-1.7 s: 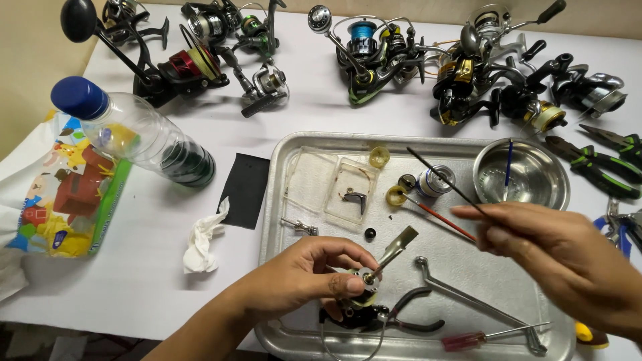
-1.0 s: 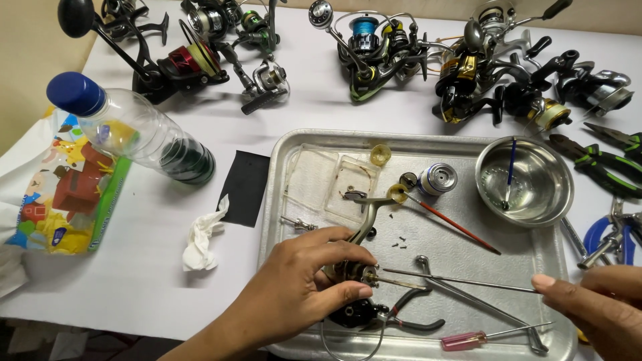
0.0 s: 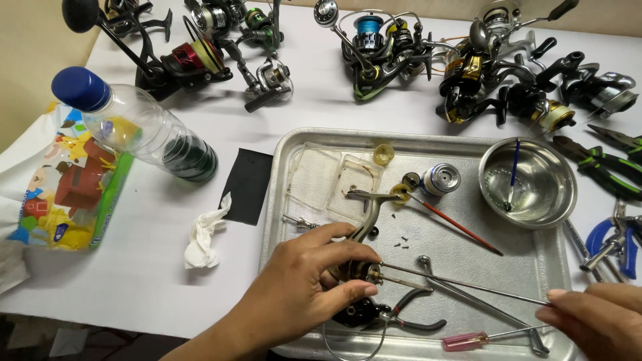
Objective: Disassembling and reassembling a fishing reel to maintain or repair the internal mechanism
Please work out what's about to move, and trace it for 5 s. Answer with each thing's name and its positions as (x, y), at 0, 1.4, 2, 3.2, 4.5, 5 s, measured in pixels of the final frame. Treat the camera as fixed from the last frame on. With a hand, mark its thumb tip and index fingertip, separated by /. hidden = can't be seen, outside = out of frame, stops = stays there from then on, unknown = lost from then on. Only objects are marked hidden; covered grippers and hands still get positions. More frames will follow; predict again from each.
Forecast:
partly disassembled fishing reel body: (356, 263) (338, 235) (269, 230) (209, 263) (384, 219) (380, 220)
long screwdriver with red and clear handle: (514, 297) (501, 278) (462, 182) (284, 187) (445, 194) (441, 199)
left hand: (375, 289)/(377, 264) (363, 262)/(364, 240) (279, 257)/(267, 226) (207, 284)/(210, 249) (410, 234)/(402, 206) (403, 234)/(401, 208)
right hand: (542, 337)/(564, 288) (528, 284)/(532, 291) (471, 206)/(459, 203) (287, 188)/(298, 185) (427, 227)/(414, 225) (417, 231)/(408, 227)

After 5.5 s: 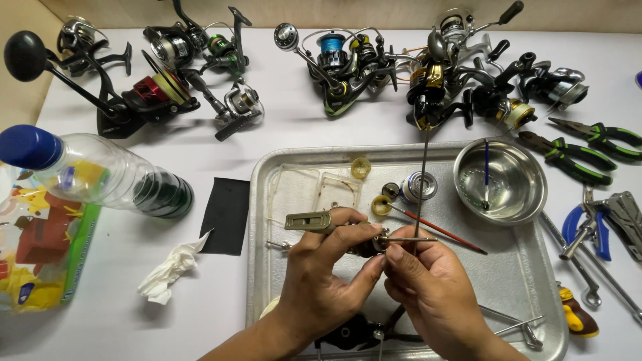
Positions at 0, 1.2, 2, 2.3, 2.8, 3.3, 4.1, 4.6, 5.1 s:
partly disassembled fishing reel body: (359, 241) (336, 232) (335, 238) (337, 236) (336, 235) (337, 233) (337, 243) stops
long screwdriver with red and clear handle: (418, 216) (494, 264) (485, 265) (484, 265) (488, 256) (483, 250) (481, 253) (479, 255) (479, 264)
left hand: (382, 254)/(377, 228) (359, 246)/(354, 225) (359, 249)/(358, 235) (361, 250)/(359, 233) (360, 250)/(358, 227) (354, 250)/(352, 224) (361, 260)/(357, 232) stops
right hand: (393, 249)/(393, 249) (531, 272)/(521, 251) (525, 280)/(512, 252) (515, 282)/(512, 266) (529, 281)/(540, 238) (518, 266)/(527, 248) (507, 266)/(516, 249) (506, 263)/(511, 252) (509, 280)/(507, 260)

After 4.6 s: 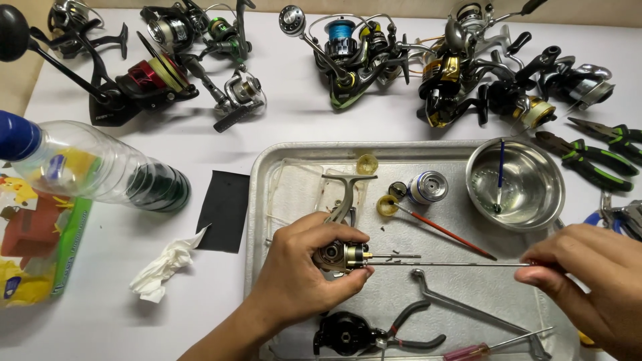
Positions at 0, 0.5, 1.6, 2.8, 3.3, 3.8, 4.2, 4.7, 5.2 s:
long screwdriver with red and clear handle: (492, 265) (491, 275) (490, 270) (502, 280) (497, 275) (492, 259) (489, 252) (494, 254) (480, 256)
left hand: (370, 270)/(366, 240) (366, 268)/(364, 239) (364, 270)/(363, 241) (373, 282)/(370, 256) (371, 281)/(369, 255) (365, 269)/(365, 243) (364, 267)/(365, 243) (368, 272)/(370, 248) (369, 273)/(370, 248)
right hand: (522, 276)/(527, 264) (524, 294)/(521, 272) (515, 285)/(528, 264) (546, 303)/(541, 277) (537, 300)/(537, 267) (524, 274)/(517, 257) (513, 259)/(502, 250) (513, 262)/(511, 259) (502, 274)/(504, 239)

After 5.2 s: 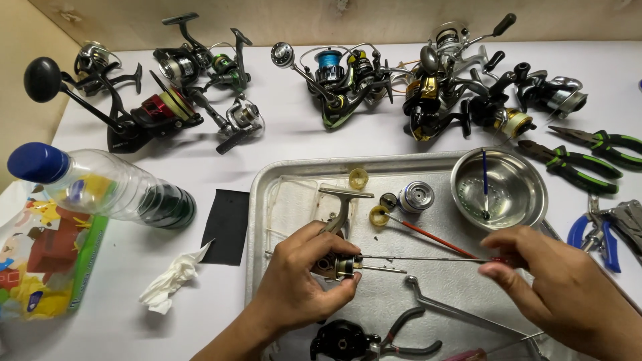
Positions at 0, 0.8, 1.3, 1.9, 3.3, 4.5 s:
partly disassembled fishing reel body: (334, 261) (338, 265) (335, 272) (335, 275) (335, 267) (339, 266)
long screwdriver with red and clear handle: (466, 260) (470, 270) (466, 277) (457, 282) (470, 298) (474, 296)
left hand: (357, 277)/(356, 253) (366, 285)/(363, 261) (359, 289)/(360, 268) (354, 294)/(355, 272) (360, 287)/(358, 263) (372, 286)/(361, 259)
right hand: (488, 276)/(488, 243) (489, 283)/(493, 265) (481, 285)/(482, 276) (469, 277)/(471, 283) (500, 292)/(482, 281) outside/(484, 286)

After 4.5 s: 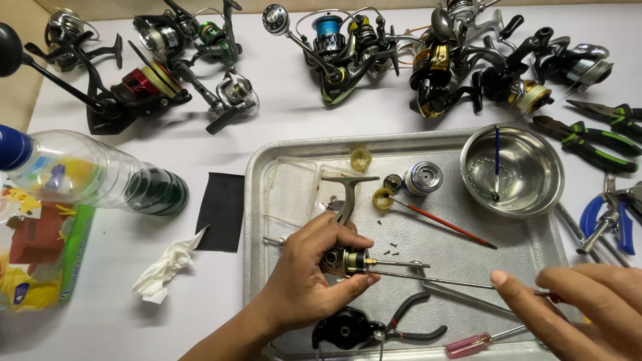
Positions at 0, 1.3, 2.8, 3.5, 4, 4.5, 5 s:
partly disassembled fishing reel body: (342, 256) (349, 257) (340, 242) (339, 247) stops
long screwdriver with red and clear handle: (488, 287) (484, 279) (512, 263) (497, 262) (495, 264) (497, 266) (498, 260)
left hand: (377, 276)/(365, 248) (370, 271)/(367, 244) (348, 260)/(355, 232) (351, 259)/(350, 242) (354, 264)/(354, 245) (345, 245)/(353, 242) (352, 252)/(358, 245)
right hand: outside/(499, 276) (499, 286)/(474, 273) (562, 273)/(520, 249) (541, 254)/(495, 242) (536, 256)/(492, 244) (539, 288)/(527, 256) (537, 280)/(546, 250)

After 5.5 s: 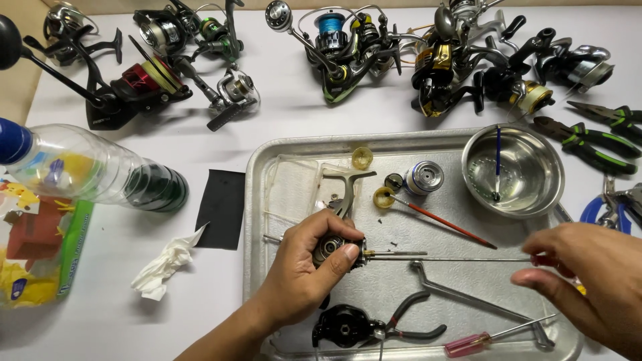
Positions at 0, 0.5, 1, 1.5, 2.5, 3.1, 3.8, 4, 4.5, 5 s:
partly disassembled fishing reel body: (337, 247) (336, 249) (337, 250) (334, 249) (333, 259) (308, 234) (394, 304) (389, 302) (393, 297) (383, 299)
long screwdriver with red and clear handle: (495, 260) (494, 261) (494, 262) (485, 264) (478, 270) (465, 289) stops
left hand: (354, 249)/(357, 242) (356, 252)/(357, 243) (354, 252)/(357, 245) (345, 249)/(352, 245) (339, 262)/(346, 258) (292, 226)/(297, 192) (392, 315)/(355, 294) (389, 316)/(352, 295) (387, 308)/(357, 285) (368, 310)/(356, 270)
right hand: (522, 285)/(524, 248) (523, 264)/(526, 261) (511, 269)/(517, 258) (490, 267)/(497, 261) (489, 276)/(494, 270) (474, 293)/(470, 286) (428, 315)/(426, 302) (420, 316)/(422, 302) (421, 306)/(421, 299) (418, 314)/(424, 306)

